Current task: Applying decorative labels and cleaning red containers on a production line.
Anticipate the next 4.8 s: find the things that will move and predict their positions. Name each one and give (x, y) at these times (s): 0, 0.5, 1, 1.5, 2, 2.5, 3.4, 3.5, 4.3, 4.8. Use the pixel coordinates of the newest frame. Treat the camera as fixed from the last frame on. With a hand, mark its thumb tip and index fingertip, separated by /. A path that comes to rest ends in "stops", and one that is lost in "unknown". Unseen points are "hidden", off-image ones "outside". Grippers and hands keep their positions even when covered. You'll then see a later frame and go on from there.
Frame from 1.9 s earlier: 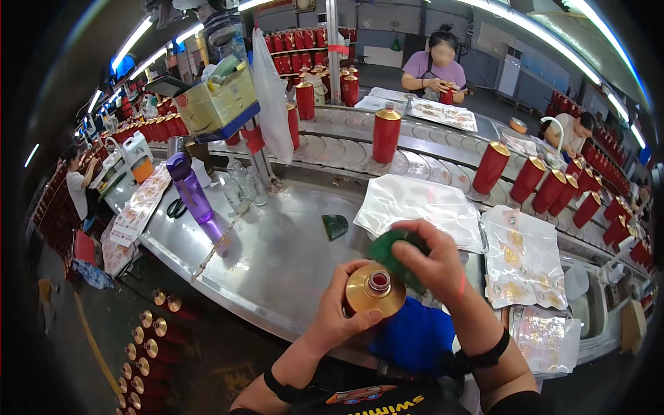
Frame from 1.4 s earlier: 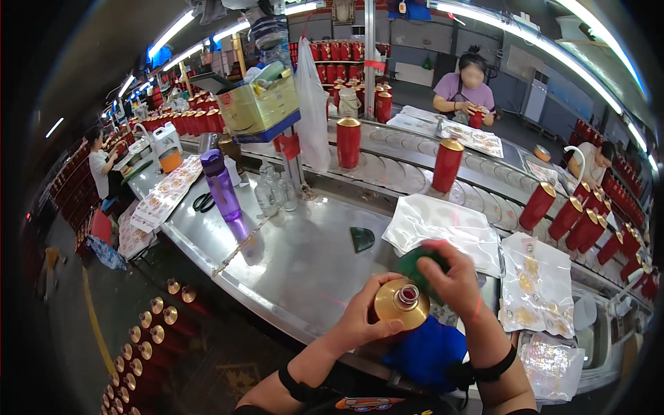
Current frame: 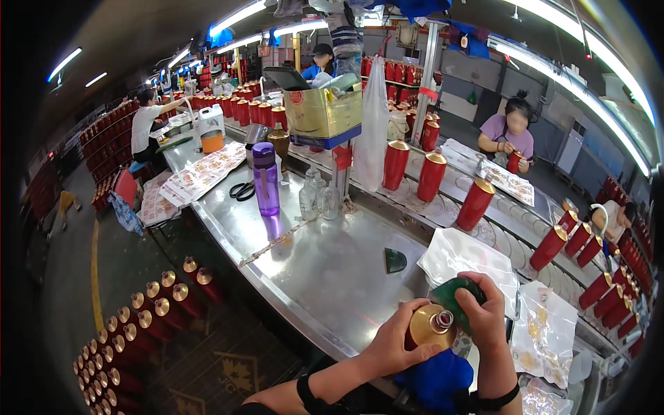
red bottle with gold top: (431, 329) (423, 332) (423, 331) (424, 332) (425, 328) (419, 330) (423, 327) (422, 327) (418, 325) (413, 331)
large green scraper: (454, 297) (442, 292) (439, 286) (429, 292) (424, 275) (457, 295) hidden hidden hidden hidden
left hand: (436, 349)/(423, 301) (425, 347)/(426, 304) (424, 345)/(426, 304) (430, 346)/(424, 303) (424, 342)/(427, 303) (418, 340)/(426, 303) (419, 352)/(421, 322) (417, 353)/(422, 335) (423, 372)/(436, 357) (402, 353)/(396, 311)
right hand: (455, 294)/(457, 280) (448, 287)/(452, 275) (435, 286)/(434, 273) (428, 289)/(422, 274) (422, 277)/(418, 265) (457, 298)/(463, 285) (427, 354)/(446, 309) (421, 355)/(446, 307) (419, 349)/(446, 307) (415, 355)/(444, 311)

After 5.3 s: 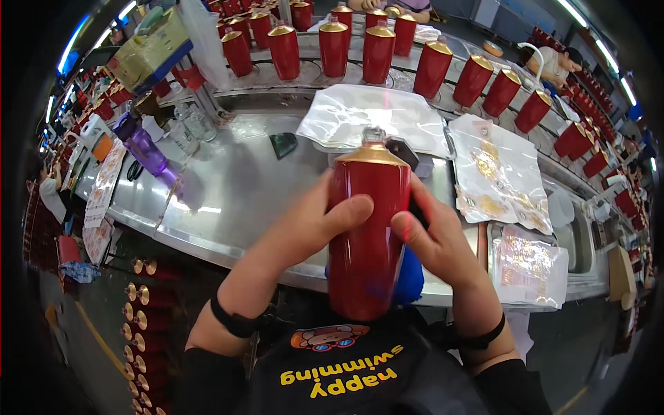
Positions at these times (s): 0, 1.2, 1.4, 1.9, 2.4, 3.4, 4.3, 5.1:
red bottle with gold top: (369, 228) (384, 217) (384, 217) (384, 217) (384, 217) (380, 213) (375, 211) (370, 220)
white cover sheet: (373, 119) (379, 124) (383, 125) (404, 116) (405, 111) (503, 115) hidden hidden
left hand: (364, 204)/(370, 171) (329, 109)/(329, 114) (343, 104)/(343, 110) (297, 125)/(295, 135) (338, 156)/(330, 124) (351, 235)/(348, 203) (336, 232)/(336, 204) (337, 245)/(331, 214)
right hand: (392, 224)/(398, 171) (386, 108)/(387, 107) (355, 111)/(365, 111) (443, 132)/(444, 133) (388, 133)/(404, 136) (548, 151)/(538, 138) (590, 250)/(586, 232) (522, 189)/(510, 176)

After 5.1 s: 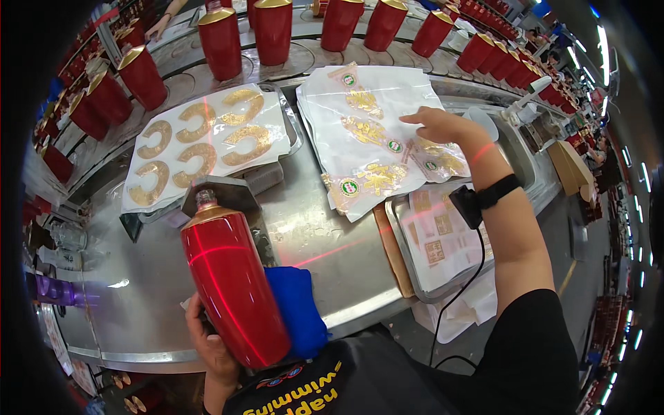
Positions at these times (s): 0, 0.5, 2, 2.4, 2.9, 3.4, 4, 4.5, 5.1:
red bottle with gold top: (233, 285) (236, 287) (240, 275) (235, 286) (227, 291) (218, 293) stops
gold character decal label: (362, 101) (399, 102) (227, 353) (229, 284) (215, 293) (203, 296) (208, 296) (199, 300) (203, 296)
left hand: (212, 341)/(198, 289) (209, 342)/(199, 294) (274, 339)/(207, 288) (252, 332)/(214, 278) (244, 319)/(193, 252) (241, 330)/(193, 258) (236, 364)/(189, 287) (233, 339)/(196, 276) (243, 363)/(179, 282)
right hand: (423, 132)/(402, 120) (440, 121)/(417, 116) (232, 259)/(267, 226) (218, 229)/(223, 214) (233, 274)/(215, 231) (223, 283)/(205, 236) (236, 262)/(230, 204) (222, 289)/(198, 241) (240, 303)/(224, 227)

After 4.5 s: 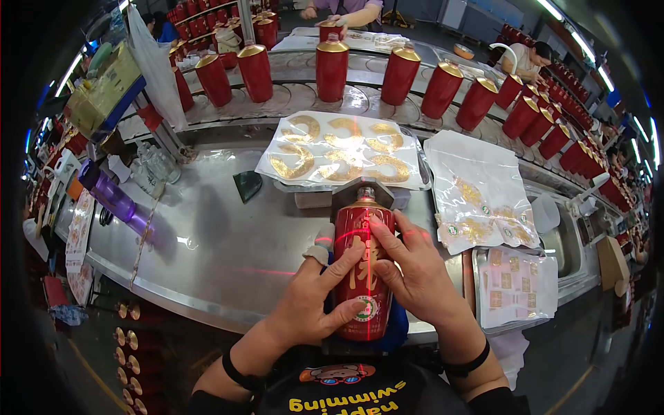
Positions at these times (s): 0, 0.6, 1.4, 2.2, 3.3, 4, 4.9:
gold character decal label: (365, 266) (366, 263) (378, 245) (359, 257) (365, 264) (364, 260) (365, 258)
left hand: (366, 310)/(361, 249) (353, 337)/(331, 249) (362, 339)/(334, 254) (345, 307)/(341, 255) (366, 282)/(366, 230) (352, 311)/(354, 248) (349, 341)/(331, 252)
right hand: (374, 267)/(375, 223) (388, 282)/(401, 222) (390, 333)/(409, 246) (374, 305)/(376, 263) (380, 285)/(379, 240) (382, 303)/(389, 246) (385, 311)/(406, 240)

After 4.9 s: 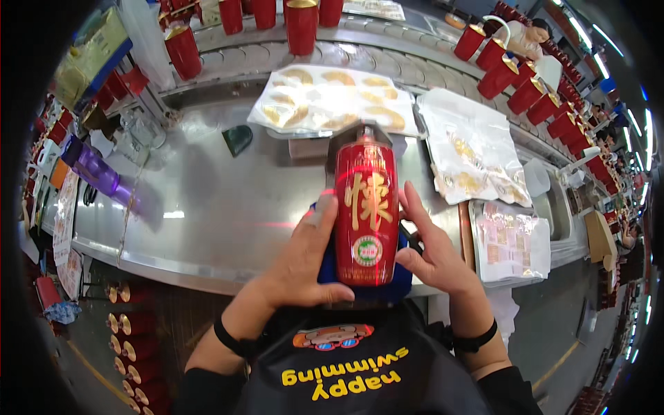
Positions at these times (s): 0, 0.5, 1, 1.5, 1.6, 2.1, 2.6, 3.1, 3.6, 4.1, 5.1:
red bottle with gold top: (365, 211) (360, 209) (358, 209) (360, 210) (360, 209) (356, 208) (354, 206) (356, 205) (351, 208) (353, 204) (348, 209)
large green scraper: hidden hidden hidden hidden hidden hidden (372, 209) (375, 173) (363, 168) (403, 163) (402, 174)
gold character decal label: (367, 201) (367, 204) (363, 203) (364, 197) (364, 196) (362, 199) (353, 195) (357, 198) (352, 203) (357, 196) (348, 200)
left hand: (353, 294)/(331, 196) (359, 270)/(356, 203) (356, 268)/(350, 201) (350, 269)/(347, 190) (350, 272)/(349, 189) (346, 277)/(341, 193) (340, 274)/(310, 179) (349, 282)/(350, 209) (350, 297)/(355, 258) (354, 254)/(359, 204) (346, 285)/(313, 209)
right hand: (392, 257)/(408, 184) (383, 245)/(388, 186) (377, 244)/(379, 184) (381, 256)/(386, 187) (377, 259)/(384, 186) (373, 267)/(382, 187) (380, 211)/(377, 178) (372, 161)/(373, 141) (366, 154)/(374, 143) (409, 147)/(404, 148) (380, 205)/(386, 185)

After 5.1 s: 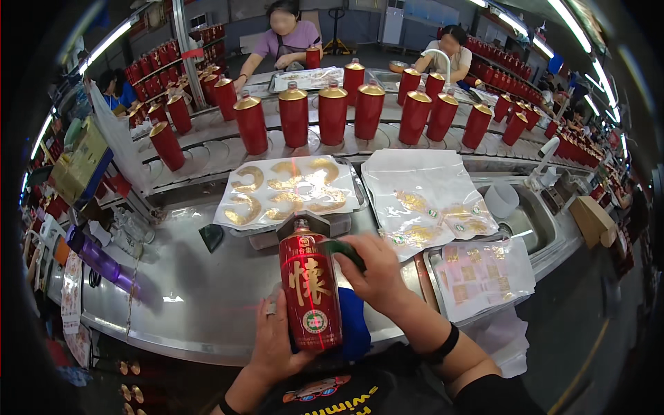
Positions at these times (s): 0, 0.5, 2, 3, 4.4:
large green scraper: (340, 254) (331, 307) (331, 340) (342, 305) (322, 313)
gold character decal label: (309, 281) (307, 278) (316, 276) (311, 277) (324, 272)
left hand: (322, 352)/(279, 293) (327, 346)/(275, 292) (320, 349)/(287, 307) (313, 343)/(283, 288) (325, 339)/(285, 290)
right hand: (326, 284)/(327, 267) (336, 295)/(336, 284) (356, 346)/(340, 338) (350, 296)/(351, 285) (346, 320)/(336, 313)

